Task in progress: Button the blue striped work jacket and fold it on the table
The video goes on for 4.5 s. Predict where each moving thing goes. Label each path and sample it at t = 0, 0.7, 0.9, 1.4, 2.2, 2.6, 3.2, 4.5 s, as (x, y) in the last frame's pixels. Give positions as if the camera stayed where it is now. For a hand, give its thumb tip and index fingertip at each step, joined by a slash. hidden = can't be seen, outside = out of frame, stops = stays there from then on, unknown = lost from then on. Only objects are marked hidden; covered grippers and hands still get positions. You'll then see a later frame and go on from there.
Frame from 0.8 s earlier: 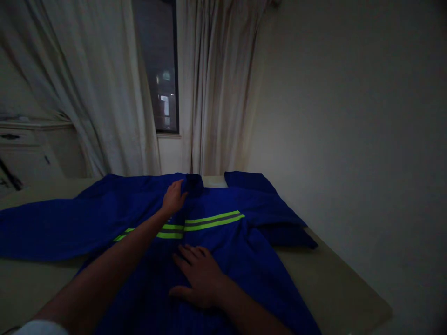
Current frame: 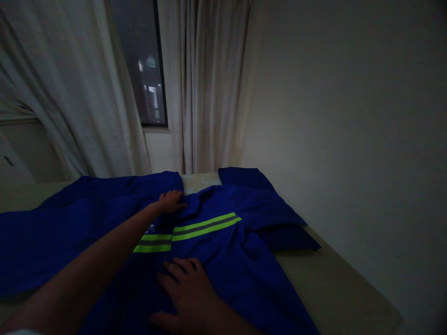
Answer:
blue work jacket with reflective stripes: (171, 282) (180, 259) (175, 266) (157, 327) (161, 326) (161, 319) (163, 324) (161, 326)
left hand: (185, 202)/(183, 194) (185, 207)/(186, 194) (170, 227)/(178, 214) outside outside outside outside outside
right hand: (149, 325)/(156, 276) (165, 275)/(175, 239) (156, 300)/(162, 259) outside outside outside outside outside

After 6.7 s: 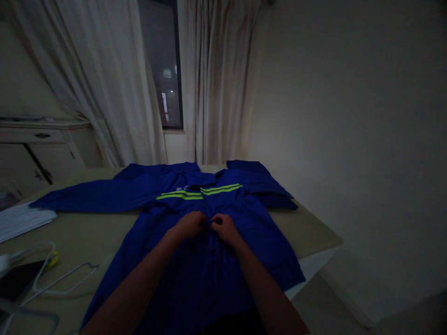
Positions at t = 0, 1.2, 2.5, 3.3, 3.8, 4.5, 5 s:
left hand: (201, 230)/(204, 230) (203, 222)/(208, 222) (206, 221)/(202, 215) (203, 214)/(196, 213) stops

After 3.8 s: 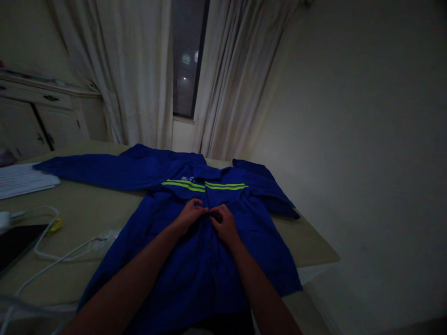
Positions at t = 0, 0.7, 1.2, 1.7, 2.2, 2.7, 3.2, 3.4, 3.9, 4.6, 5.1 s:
left hand: (210, 209)/(202, 205) (209, 209)/(203, 206) (208, 209)/(203, 206) (209, 212)/(206, 207) (209, 212)/(207, 208) (207, 214)/(211, 209) (204, 227)/(204, 215) (204, 221)/(202, 219) (207, 206)/(209, 209) stops
right hand: (212, 218)/(209, 214) (211, 219)/(208, 213) (211, 219)/(206, 215) (211, 221)/(210, 216) (210, 221)/(212, 218) (210, 208)/(209, 207) (210, 205)/(211, 200) (214, 203)/(214, 201) (214, 201)/(215, 199) (212, 205)/(211, 204) (213, 205)/(210, 203)

